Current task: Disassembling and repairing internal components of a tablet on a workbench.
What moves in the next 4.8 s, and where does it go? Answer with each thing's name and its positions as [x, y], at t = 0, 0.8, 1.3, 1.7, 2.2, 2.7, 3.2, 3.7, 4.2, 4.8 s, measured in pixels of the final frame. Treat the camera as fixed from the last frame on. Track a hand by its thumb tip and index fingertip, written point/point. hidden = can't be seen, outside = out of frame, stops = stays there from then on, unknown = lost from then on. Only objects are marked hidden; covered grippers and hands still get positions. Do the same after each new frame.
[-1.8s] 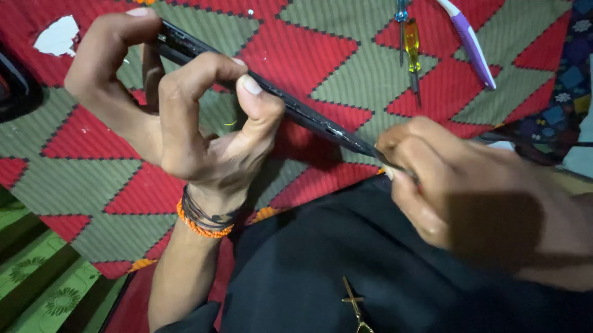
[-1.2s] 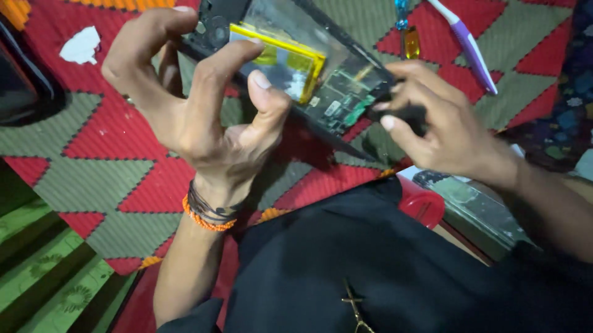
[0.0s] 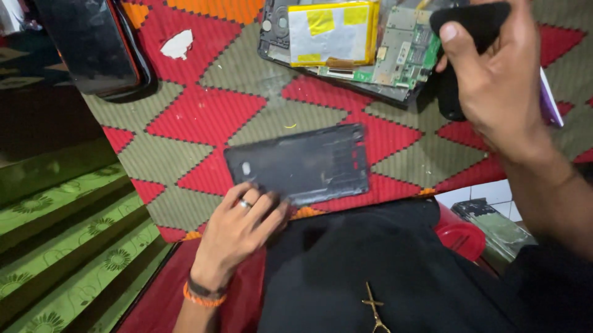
opened tablet with yellow battery: [347, 42] [332, 41] [301, 47] [301, 47] [301, 47] [311, 48] [324, 60] [322, 63] [316, 69] [317, 64]
black tablet back cover: [298, 166] [309, 180] [305, 181] [235, 198] [187, 168] stops
black plastic scraper: [461, 51] [451, 46] [447, 37] [442, 28] [436, 17] [413, 27] [407, 36] [410, 44] [400, 57] [403, 52]
left hand: [281, 210]/[284, 200] [304, 113]/[274, 14] [273, 179]/[265, 143] [173, 216]/[174, 192] [171, 172]/[146, 146] [314, 125]/[261, 65] [332, 136]/[287, 73] [327, 121]/[313, 61] [315, 127]/[305, 64] [351, 74]/[348, 45]
right hand: [446, 30]/[465, 3] outside unknown

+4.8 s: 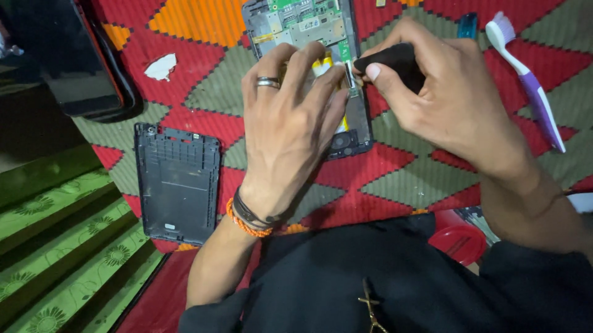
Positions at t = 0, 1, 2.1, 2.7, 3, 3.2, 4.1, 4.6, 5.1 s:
black plastic scraper: [397, 67] [395, 56] [439, 32] [450, 6] outside outside outside stops
left hand: [343, 90]/[339, 61] [341, 96]/[336, 69] [330, 87]/[315, 20] [327, 47]/outside [318, 33]/outside [311, 29]/outside [310, 25]/outside [313, 27]/outside [314, 29]/outside
right hand: [375, 72]/[379, 61] [374, 63]/[383, 54] [412, 14]/outside outside outside outside [339, 25]/outside [337, 28]/outside [336, 24]/outside

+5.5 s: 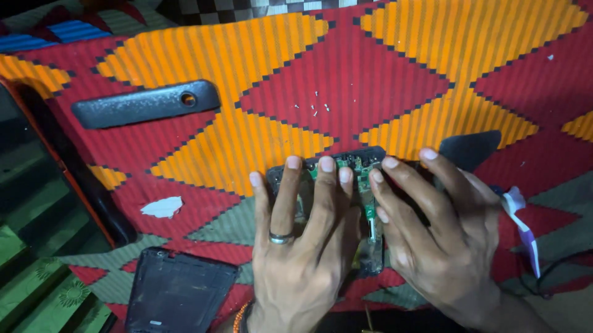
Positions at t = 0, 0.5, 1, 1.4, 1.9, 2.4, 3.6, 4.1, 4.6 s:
opened tablet with yellow battery: [329, 211] [338, 213] [342, 215] [339, 215] [330, 219] [332, 221] [322, 232] [318, 225] [308, 231]
left hand: [353, 206]/[347, 174] [365, 212]/[356, 176] [364, 212]/[356, 178] [368, 217]/[355, 180] [349, 282]/[331, 237] [346, 291]/[307, 230] [325, 300]/[324, 236] [323, 301]/[305, 271] [353, 306]/[306, 272]
right hand: [382, 199]/[372, 174] [393, 216]/[398, 212] [397, 216]/[401, 210] [390, 211]/[397, 204] [393, 198]/[395, 200] [397, 208]/[394, 192] [383, 199]/[398, 196] unknown

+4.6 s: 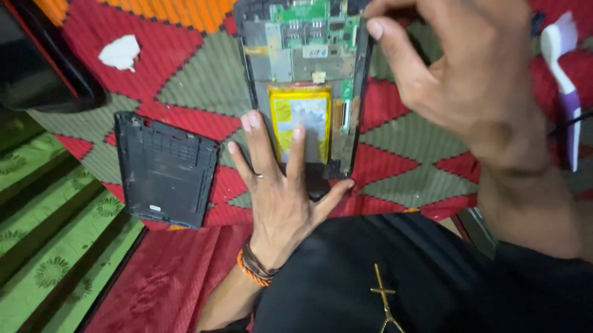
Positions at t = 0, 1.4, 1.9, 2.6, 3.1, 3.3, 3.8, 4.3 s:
opened tablet with yellow battery: [304, 88] [305, 84] [310, 81] [309, 98] [310, 116] [323, 120] [327, 132] [311, 115]
yellow-handled screwdriver: hidden hidden hidden [517, 157] [517, 157] [517, 157] [517, 157] [533, 161]
left hand: [353, 181]/[299, 127] [342, 98]/[335, 28] [337, 95]/[337, 30] [335, 98]/[342, 40] [332, 103]/[340, 48] [326, 108]/[342, 57] [331, 110]/[343, 74] [311, 104]/[326, 52]

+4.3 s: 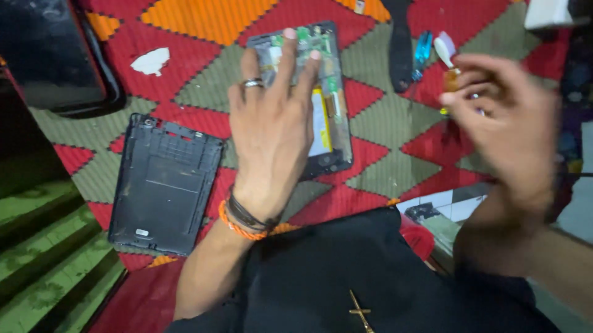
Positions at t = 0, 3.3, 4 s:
opened tablet with yellow battery: [301, 100] [289, 97] [288, 92]
yellow-handled screwdriver: [450, 97] outside outside
left hand: [300, 92]/[309, 50] [311, 96]/[300, 53] [311, 94]/[310, 46]
right hand: [448, 97]/[462, 58] outside [382, 4]/outside

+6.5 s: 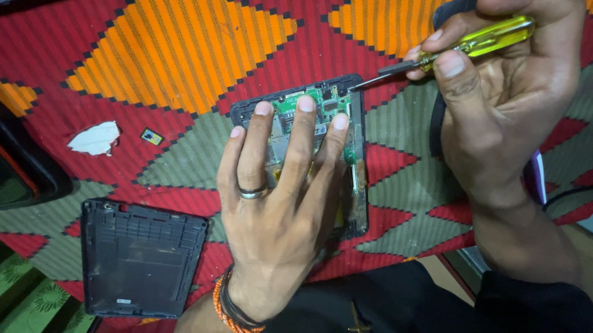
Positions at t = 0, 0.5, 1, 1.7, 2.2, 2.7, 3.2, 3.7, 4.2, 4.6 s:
yellow-handled screwdriver: [445, 54] [448, 56] [442, 104] [438, 74] [411, 106] [391, 107] [383, 112] [405, 115] [392, 117] [395, 128]
left hand: [332, 153]/[339, 117] [332, 154]/[340, 116] [331, 155]/[335, 115] [329, 153]/[335, 116] [332, 153]/[335, 115] [328, 154]/[334, 113] [339, 163]/[336, 118] [336, 164]/[337, 118] [332, 167]/[338, 117] [333, 177]/[337, 118]
right hand: [445, 44]/outside [452, 47]/[497, 2] [413, 104]/[481, 63] [396, 59]/[474, 20] [323, 96]/[410, 122] [404, 106]/[412, 112] [368, 134]/[407, 103] [439, 131]/[441, 94] [389, 138]/[441, 121] [387, 147]/[453, 135]

